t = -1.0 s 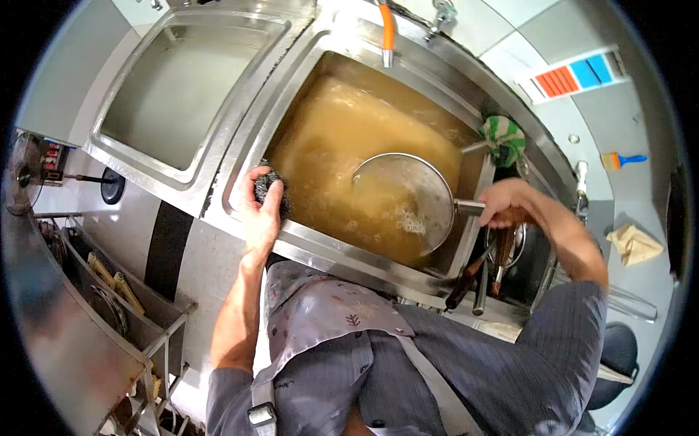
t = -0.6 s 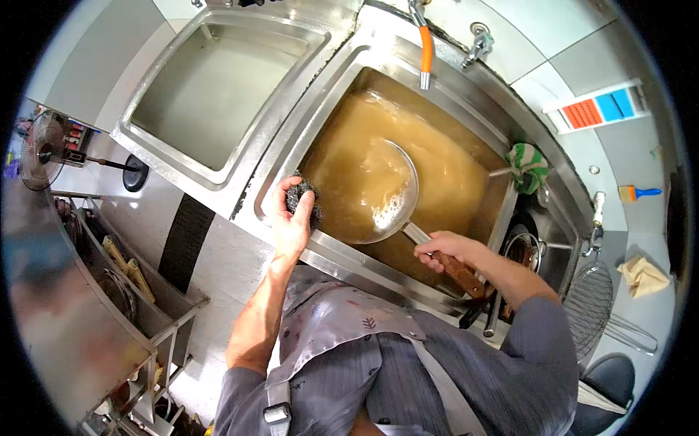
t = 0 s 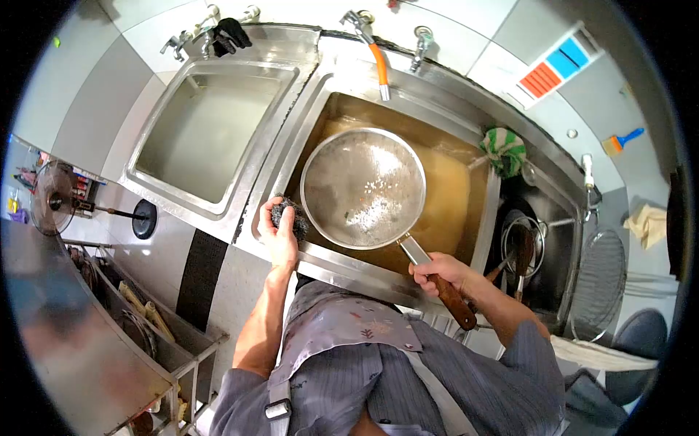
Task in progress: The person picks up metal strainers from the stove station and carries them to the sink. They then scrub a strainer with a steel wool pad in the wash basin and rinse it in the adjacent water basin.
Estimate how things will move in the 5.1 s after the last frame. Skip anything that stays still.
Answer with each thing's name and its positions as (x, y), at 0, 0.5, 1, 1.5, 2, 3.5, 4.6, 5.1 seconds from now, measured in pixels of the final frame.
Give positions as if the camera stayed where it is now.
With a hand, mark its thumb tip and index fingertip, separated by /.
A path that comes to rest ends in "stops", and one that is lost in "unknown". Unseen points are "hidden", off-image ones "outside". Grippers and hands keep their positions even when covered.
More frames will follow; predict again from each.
round metal mesh strainer with wooden handle: (364, 189) (417, 190) (428, 240) (474, 426) (388, 379) (197, 119) (184, 124) (191, 114)
dark steel wool pad: (288, 218) (308, 222) (321, 236) (323, 238) (317, 231) hidden hidden hidden
left hand: (289, 209)/(282, 200) (316, 216)/(312, 205) (333, 232)/(333, 221) (333, 231)/(335, 221) (329, 222)/(333, 212) (174, 193)/(170, 176) (161, 189)/(159, 187) (172, 174)/(175, 165)
right hand: (414, 267)/(417, 273) (429, 293)/(429, 295) (372, 316)/(371, 318) (381, 427)/(383, 427) (349, 380)/(347, 387) (206, 211)/(223, 204) (214, 145)/(220, 132) (212, 140)/(219, 137)

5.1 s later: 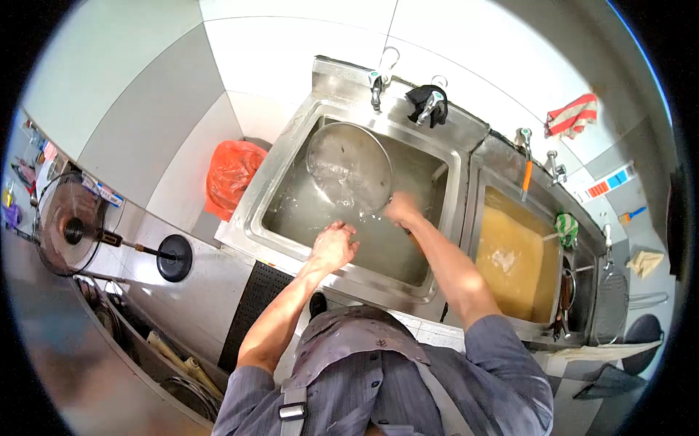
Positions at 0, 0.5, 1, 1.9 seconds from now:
round metal mesh strainer with wooden handle: (349, 168) (345, 180) (348, 167) (345, 182)
left hand: (355, 243)/(351, 231) (321, 225)/(311, 205) (326, 211)/(319, 203) (320, 178)/(302, 184)
right hand: (388, 207)/(391, 204) (368, 219)/(373, 218) (382, 216)/(385, 210) (370, 228)/(377, 217)

